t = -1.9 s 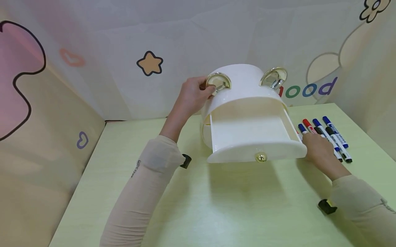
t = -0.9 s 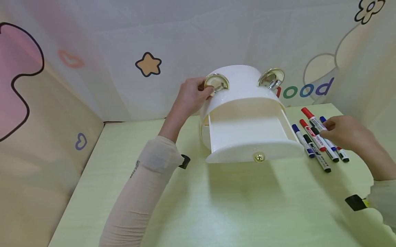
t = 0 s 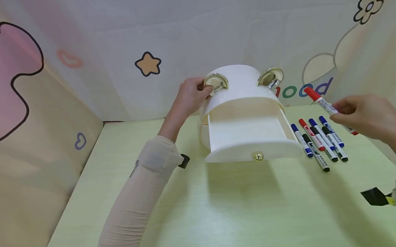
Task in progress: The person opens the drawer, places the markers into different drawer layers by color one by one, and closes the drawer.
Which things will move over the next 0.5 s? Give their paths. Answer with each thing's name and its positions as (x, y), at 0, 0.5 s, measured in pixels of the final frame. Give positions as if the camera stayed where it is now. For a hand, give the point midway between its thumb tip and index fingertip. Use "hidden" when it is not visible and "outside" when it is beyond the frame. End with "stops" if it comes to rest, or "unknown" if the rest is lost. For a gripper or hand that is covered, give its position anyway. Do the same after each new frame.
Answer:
red-capped whiteboard marker: (330, 109) (322, 102)
right hand: (326, 116) (319, 110)

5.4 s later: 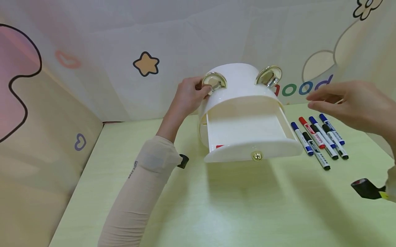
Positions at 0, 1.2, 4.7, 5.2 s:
right hand: (304, 106) (317, 103) unknown

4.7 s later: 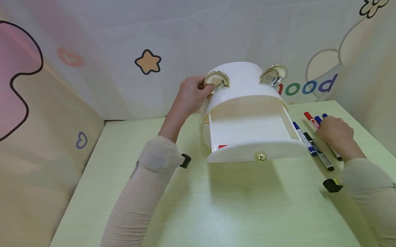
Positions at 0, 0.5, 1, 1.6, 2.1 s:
red-capped marker with red label: hidden hidden hidden (335, 97) (332, 85)

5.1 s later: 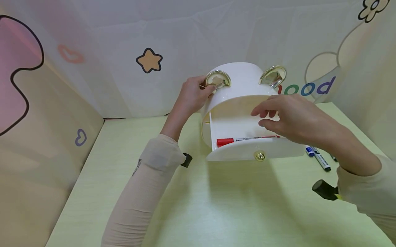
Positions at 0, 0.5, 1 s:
right hand: (254, 122) (262, 120) (277, 120)

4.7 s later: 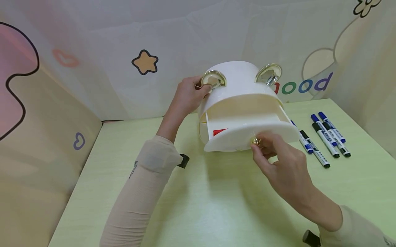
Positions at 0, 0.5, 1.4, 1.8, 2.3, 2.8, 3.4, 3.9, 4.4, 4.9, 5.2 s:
white arched drawer with gold knob: (249, 127) (247, 122) (244, 114) (244, 112) (242, 109) stops
right hand: (253, 143) (249, 135) (245, 123) (242, 119) (242, 116) (243, 115) (243, 115) (243, 121) (242, 131) (238, 132) (238, 132)

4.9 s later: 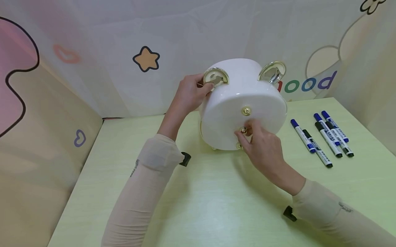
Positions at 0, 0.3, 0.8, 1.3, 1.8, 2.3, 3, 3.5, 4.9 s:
white rectangular drawer with gold knob: (243, 130) (243, 129) (243, 130) (244, 132) (245, 134) (247, 137) (250, 142) (252, 144) (255, 150)
right hand: (240, 131) (240, 130) (241, 130) (241, 132) (242, 138) (245, 147) (248, 156) (250, 160) (254, 171)

